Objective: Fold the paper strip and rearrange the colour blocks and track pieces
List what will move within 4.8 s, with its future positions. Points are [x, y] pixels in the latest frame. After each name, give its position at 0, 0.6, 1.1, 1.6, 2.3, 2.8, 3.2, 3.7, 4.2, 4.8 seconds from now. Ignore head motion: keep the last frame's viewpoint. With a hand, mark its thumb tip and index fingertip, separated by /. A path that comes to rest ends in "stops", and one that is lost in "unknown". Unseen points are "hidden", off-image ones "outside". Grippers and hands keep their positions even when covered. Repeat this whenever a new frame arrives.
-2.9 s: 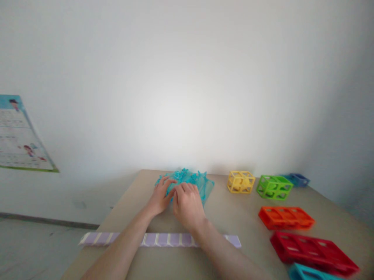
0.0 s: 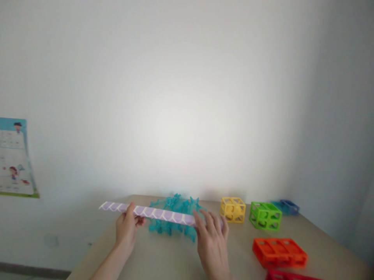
purple and white patterned strip: [159, 214] [175, 189] [175, 197] stops
orange magnetic tile block: [280, 252] [280, 252] [280, 252] [280, 252] [271, 241] [230, 255] [218, 255] [213, 257] [215, 260] [235, 256]
red magnetic tile block: [289, 275] [289, 275] [289, 275] [289, 275] [268, 260] outside [222, 278] outside outside [253, 279]
yellow magnetic tile block: [233, 209] [233, 209] [233, 209] [233, 209] [233, 209] [233, 209] [233, 209] [233, 209] [238, 232] [203, 238]
green magnetic tile block: [265, 215] [265, 215] [265, 215] [265, 215] [265, 215] [265, 215] [265, 215] [243, 216] [240, 215] [225, 229]
left hand: [136, 203]/[136, 209] [159, 180]/[161, 182] [167, 202]/[165, 201] [188, 238]/[184, 246] [189, 240]/[186, 250] outside/[212, 240] [213, 266]/[214, 251] [210, 258]/[212, 252] [208, 255]/[212, 248] [200, 275]/[178, 218]
right hand: [201, 224]/[194, 212] [192, 239]/[181, 225] [190, 241]/[180, 235] outside/[278, 274] [281, 246]/[283, 230] [236, 277]/[230, 263] [237, 250]/[236, 236] [236, 202]/[237, 201] [245, 218]/[236, 206] [225, 220]/[220, 205]

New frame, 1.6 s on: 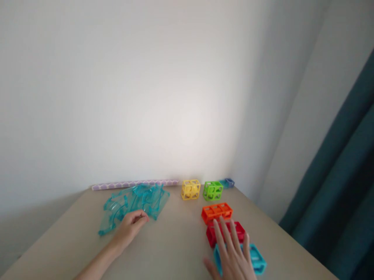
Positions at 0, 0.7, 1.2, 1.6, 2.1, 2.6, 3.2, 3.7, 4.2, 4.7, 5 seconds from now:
orange magnetic tile block: [217, 212] [214, 206] [184, 221] [175, 223] [170, 225] [171, 226] [185, 218] stops
red magnetic tile block: [225, 232] [210, 219] [178, 238] [175, 238] [178, 239] [178, 243] [197, 231] stops
light blue magnetic tile block: [248, 259] [224, 232] [183, 270] [178, 262] [192, 243] [190, 248] [203, 239] stops
yellow magnetic tile block: [191, 189] [191, 189] [191, 189] [191, 189] [191, 189] [192, 204] [161, 211] [132, 218] [123, 235] [134, 253] [131, 253]
green magnetic tile block: [213, 191] [213, 191] [213, 191] [213, 191] [198, 193] [196, 193] [182, 203] [145, 240] [165, 207] [152, 210] [150, 214]
left hand: [150, 217]/[147, 225] [152, 219]/[148, 228] [180, 249]/[172, 215] [170, 232]/[172, 222] [168, 228]/[171, 224] [167, 226]/[171, 221] [157, 240]/[141, 201] [127, 216]/[128, 206] [125, 217]/[131, 221] [137, 222]/[144, 227] [138, 225]/[145, 218]
right hand: [209, 254]/[214, 224] [219, 208]/[222, 198] [187, 236]/[185, 228] [190, 218]/[191, 208] [194, 183]/[195, 183] [199, 194]/[194, 186] [182, 196]/[179, 185] [144, 234]/[152, 212] [164, 212]/[173, 194] [164, 231]/[160, 211] [162, 221]/[164, 207]

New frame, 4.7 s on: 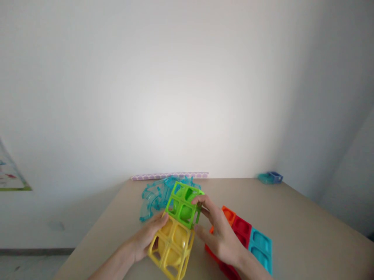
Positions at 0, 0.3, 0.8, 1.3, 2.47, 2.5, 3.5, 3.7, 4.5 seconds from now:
orange magnetic tile block: [226, 219] [226, 219] [226, 219] [226, 219] [226, 219] [226, 219] [216, 248] [221, 257] [216, 244]
red magnetic tile block: [240, 233] [240, 233] [240, 233] [240, 233] [240, 233] [240, 233] [239, 273] [246, 271] [230, 234]
light blue magnetic tile block: [261, 250] [261, 250] [261, 250] [261, 250] [261, 250] [261, 250] outside outside [237, 223]
yellow magnetic tile block: [172, 247] [169, 250] [160, 266] [161, 268] [171, 206] [171, 206] [175, 252] [166, 267] [154, 258]
green magnetic tile block: [185, 204] [183, 208] [188, 236] [190, 240] [192, 227] [191, 227] [186, 216] [188, 234] [178, 265]
left hand: [171, 213]/[178, 218] [173, 217]/[178, 210] [176, 245]/[189, 232] [177, 262]/[193, 239] [168, 210]/[170, 193] [168, 210]/[170, 193] [180, 235]/[187, 226] [177, 244]/[185, 237] [183, 255]/[185, 259]
right hand: [200, 227]/[194, 206] [196, 216]/[198, 202] [192, 225]/[186, 203] [195, 226]/[190, 202] [190, 214]/[203, 217] [190, 214]/[203, 217] [220, 243]/[215, 218] [225, 249]/[213, 219] [230, 211]/[224, 206]

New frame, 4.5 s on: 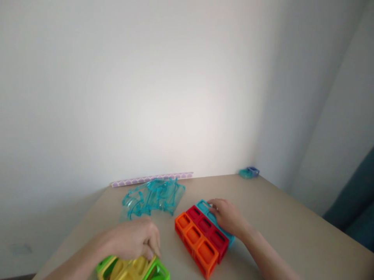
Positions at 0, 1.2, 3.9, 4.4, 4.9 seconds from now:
orange magnetic tile block: [196, 243] hidden [183, 271] stops
red magnetic tile block: [209, 231] [228, 260] [213, 247] stops
light blue magnetic tile block: [215, 219] [202, 226] [214, 215] stops
yellow magnetic tile block: [130, 269] [126, 269] outside outside outside
green magnetic tile block: [157, 271] [119, 246] outside [103, 253] [111, 255]
left hand: [159, 261]/[163, 265] outside outside/[121, 258] outside/[111, 279] unknown
right hand: [211, 208]/[206, 204] [193, 214]/[194, 218] outside unknown

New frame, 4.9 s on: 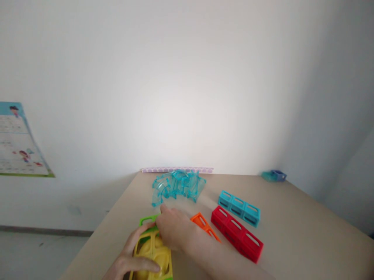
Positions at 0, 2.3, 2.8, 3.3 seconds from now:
yellow magnetic tile block: [152, 255] hidden [153, 253] [153, 247]
right hand: [159, 234]/[160, 230] [276, 218]/[278, 217] [274, 216]/[272, 213] [273, 208]/[268, 211]

